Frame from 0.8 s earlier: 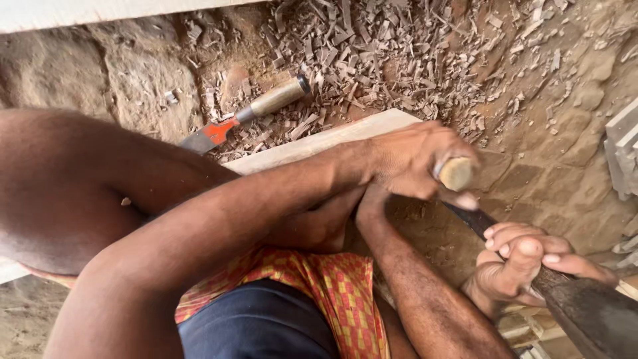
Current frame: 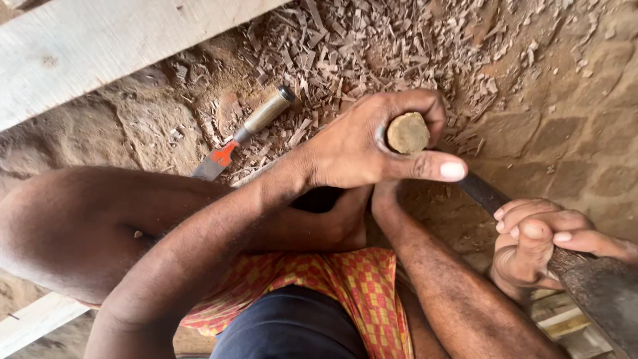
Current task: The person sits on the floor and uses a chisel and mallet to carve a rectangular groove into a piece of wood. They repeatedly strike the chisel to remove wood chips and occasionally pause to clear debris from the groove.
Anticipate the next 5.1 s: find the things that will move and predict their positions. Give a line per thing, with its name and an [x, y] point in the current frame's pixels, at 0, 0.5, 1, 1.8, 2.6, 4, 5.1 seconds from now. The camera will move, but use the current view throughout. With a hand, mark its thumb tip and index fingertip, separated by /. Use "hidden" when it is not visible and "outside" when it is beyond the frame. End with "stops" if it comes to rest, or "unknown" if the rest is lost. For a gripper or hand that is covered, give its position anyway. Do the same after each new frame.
wooden-handled mortise chisel: [407, 135] [322, 207] [307, 188] [319, 166] [346, 111] [384, 128] [306, 184]
dark axe-like mallet: [568, 264] [535, 255] [508, 244] [575, 234] [554, 276] [559, 194] [539, 220]
left hand: [453, 177]/[424, 146] [358, 217]/[354, 211] [320, 205]/[332, 196] [314, 185]/[321, 184] [423, 145]/[384, 103] [390, 150]/[400, 137] [319, 206]/[303, 210]
right hand: [543, 221]/[555, 222] [496, 219]/[530, 219] [473, 206]/[499, 208] [536, 196]/[570, 205] [511, 241]/[550, 246] [477, 163]/[509, 136] [507, 180]/[529, 196]

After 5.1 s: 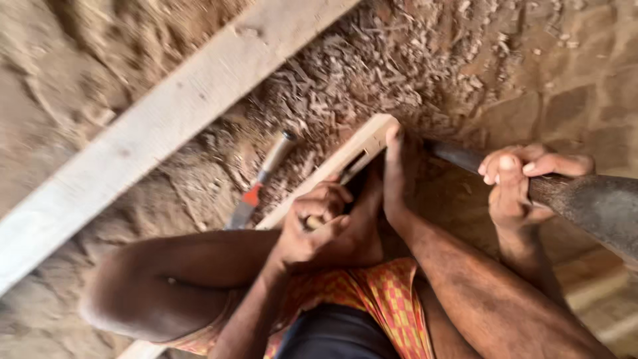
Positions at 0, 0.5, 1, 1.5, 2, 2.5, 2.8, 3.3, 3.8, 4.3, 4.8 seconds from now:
wooden-handled mortise chisel: [323, 207] [353, 198] [367, 153] [388, 173] [397, 153] [387, 153] [414, 111] [378, 167] [315, 203] [377, 145] [396, 164]
dark axe-like mallet: [553, 191] [529, 212] [531, 217] [534, 198] [483, 163] [454, 145] [524, 170] [541, 140] [544, 161] [526, 215] [533, 207]
left hand: [338, 225]/[325, 231] [382, 227]/[358, 211] [408, 174]/[386, 168] [416, 192]/[400, 180] [408, 169]/[411, 158] [396, 174]/[405, 152] [444, 101]/[426, 121] [390, 173]/[386, 170] [338, 208]/[332, 215] [421, 175]/[399, 159] [429, 191]/[407, 175]
right hand: [508, 161]/[536, 171] [481, 175]/[509, 178] [495, 197]/[523, 189] [484, 177]/[513, 169] [448, 161]/[468, 148] [425, 165]/[442, 144] [478, 151]/[503, 151] [484, 124]/[506, 126] [479, 142]/[503, 143] [480, 186]/[509, 181] [499, 199]/[518, 177]

